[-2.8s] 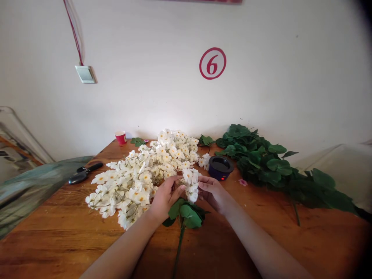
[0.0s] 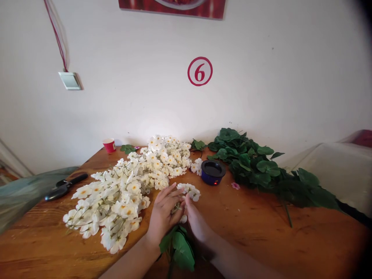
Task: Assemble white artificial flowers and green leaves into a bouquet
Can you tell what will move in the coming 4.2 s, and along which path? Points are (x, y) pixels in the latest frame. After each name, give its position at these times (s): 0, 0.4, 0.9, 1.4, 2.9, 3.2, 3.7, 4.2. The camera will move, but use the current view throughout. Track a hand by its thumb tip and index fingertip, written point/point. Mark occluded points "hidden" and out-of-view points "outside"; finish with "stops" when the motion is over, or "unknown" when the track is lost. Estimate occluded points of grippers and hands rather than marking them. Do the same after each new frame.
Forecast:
green leafy stem with white blossoms: (177, 246) (180, 257) (180, 257) (180, 257) (172, 229) (179, 234) (181, 243) (181, 243)
white flower sprig: (181, 211) (179, 216) (180, 213) (180, 215) (198, 188) (193, 192) (187, 197) (185, 196)
left hand: (181, 203)/(184, 201) (177, 203)/(180, 202) (180, 203)/(185, 197) (181, 205)/(186, 202) (169, 202)/(165, 207) (177, 197)/(175, 206) (180, 199)/(180, 212) (176, 204)/(176, 210)
right hand: (186, 192)/(171, 198) (178, 202)/(170, 198) (187, 200)/(169, 198) unknown

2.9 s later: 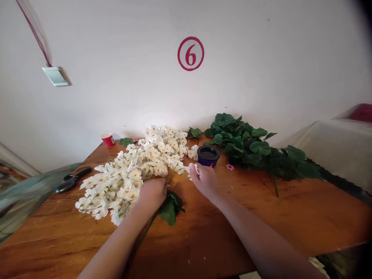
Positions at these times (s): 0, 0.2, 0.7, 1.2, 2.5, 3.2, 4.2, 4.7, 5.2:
white flower sprig: (192, 170) (187, 175) (182, 178) (180, 178) (181, 196) (180, 190) (177, 199) (177, 197) (178, 196)
left hand: (167, 185)/(164, 189) (173, 180)/(172, 187) (176, 180)/(177, 192) (173, 186)/(173, 190) (183, 188)/(174, 165) (176, 185)/(183, 175) (172, 184)/(182, 181) (175, 186)/(184, 183) (175, 188)/(186, 182)
right hand: (191, 167)/(195, 176) (187, 172)/(190, 181) (186, 172)/(187, 180) (176, 187)/(177, 168) (177, 181)/(176, 186) (184, 173)/(176, 179) unknown

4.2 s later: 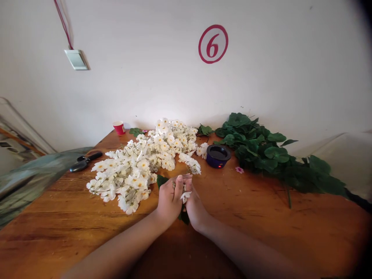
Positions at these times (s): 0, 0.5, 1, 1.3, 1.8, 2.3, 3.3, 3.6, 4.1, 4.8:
green leafy stem with white blossoms: (183, 215) (183, 215) (183, 215) (183, 215) (183, 215) (183, 215) (175, 196) (176, 200) (183, 198) (185, 198)
white flower sprig: (184, 194) (185, 191) (186, 191) (181, 190) (181, 189) (198, 178) (199, 172) (199, 168) (216, 141) (216, 146)
left hand: (181, 178)/(191, 177) (184, 181)/(193, 179) (184, 183)/(195, 178) (189, 182)/(196, 174) (187, 181)/(194, 175) (167, 177)/(175, 168) (176, 176)/(170, 187) (177, 185)/(172, 189) (179, 182)/(179, 184) (181, 181)/(180, 184)

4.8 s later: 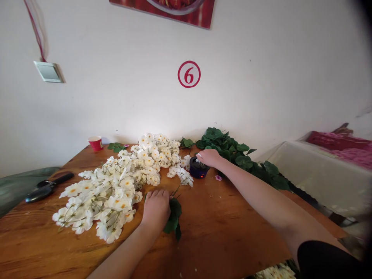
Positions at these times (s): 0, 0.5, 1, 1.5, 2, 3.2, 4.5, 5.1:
green leafy stem with white blossoms: (173, 214) (175, 213) (176, 221) (176, 224) (176, 225) (175, 218) (175, 218) (172, 206)
white flower sprig: (198, 159) (200, 158) (190, 184) (190, 183) (190, 183) (187, 181) (183, 186) (184, 175)
left hand: (168, 197)/(167, 200) (172, 197)/(170, 201) (176, 205)/(173, 210) (177, 207)/(175, 212) (176, 207)/(174, 211) (174, 203)/(173, 208) (173, 202)/(174, 207) (173, 190)/(169, 197)
right hand: (197, 155)/(202, 160) (201, 151)/(206, 161) (187, 181)/(195, 189) (187, 182)/(196, 189) (187, 181)/(196, 188) (185, 193)/(186, 192) (182, 196)/(182, 196) (187, 179)/(189, 185)

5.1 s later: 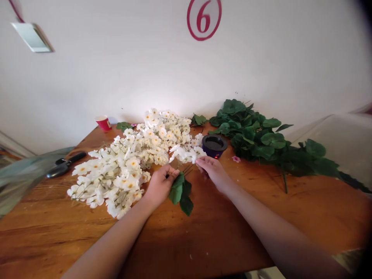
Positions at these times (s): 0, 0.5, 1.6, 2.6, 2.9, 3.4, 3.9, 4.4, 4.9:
green leafy stem with white blossoms: (180, 188) (174, 180) (193, 196) (181, 198) (183, 198) (183, 196) (185, 193) (186, 196) (186, 196)
white flower sprig: (193, 156) (201, 147) (183, 165) (178, 170) stops
left hand: (180, 172)/(176, 179) (175, 172)/(176, 174) (196, 204)/(200, 205) (173, 191)/(174, 193) (174, 193)/(175, 192) (178, 189)/(178, 188) (176, 186)/(179, 186) (179, 190)/(182, 189) (176, 192)/(181, 189)
right hand: (197, 161)/(199, 166) (189, 169)/(186, 167) (186, 176)/(187, 170) (184, 178)/(186, 178) (184, 178)/(185, 177) (187, 178)/(185, 171) stops

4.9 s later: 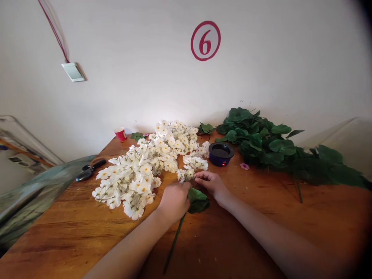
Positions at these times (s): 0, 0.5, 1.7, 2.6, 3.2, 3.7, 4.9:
white flower sprig: (186, 174) (189, 171) hidden (189, 171) (204, 166) stops
white flower sprig: hidden hidden (152, 178) (202, 155) (191, 162) (184, 168) (191, 174)
right hand: (195, 180)/(195, 178) (193, 183)/(194, 180) (155, 176)/(151, 175) (201, 160)/(205, 163) (193, 164)/(191, 169) (189, 169)/(186, 162) (191, 170)/(186, 163)

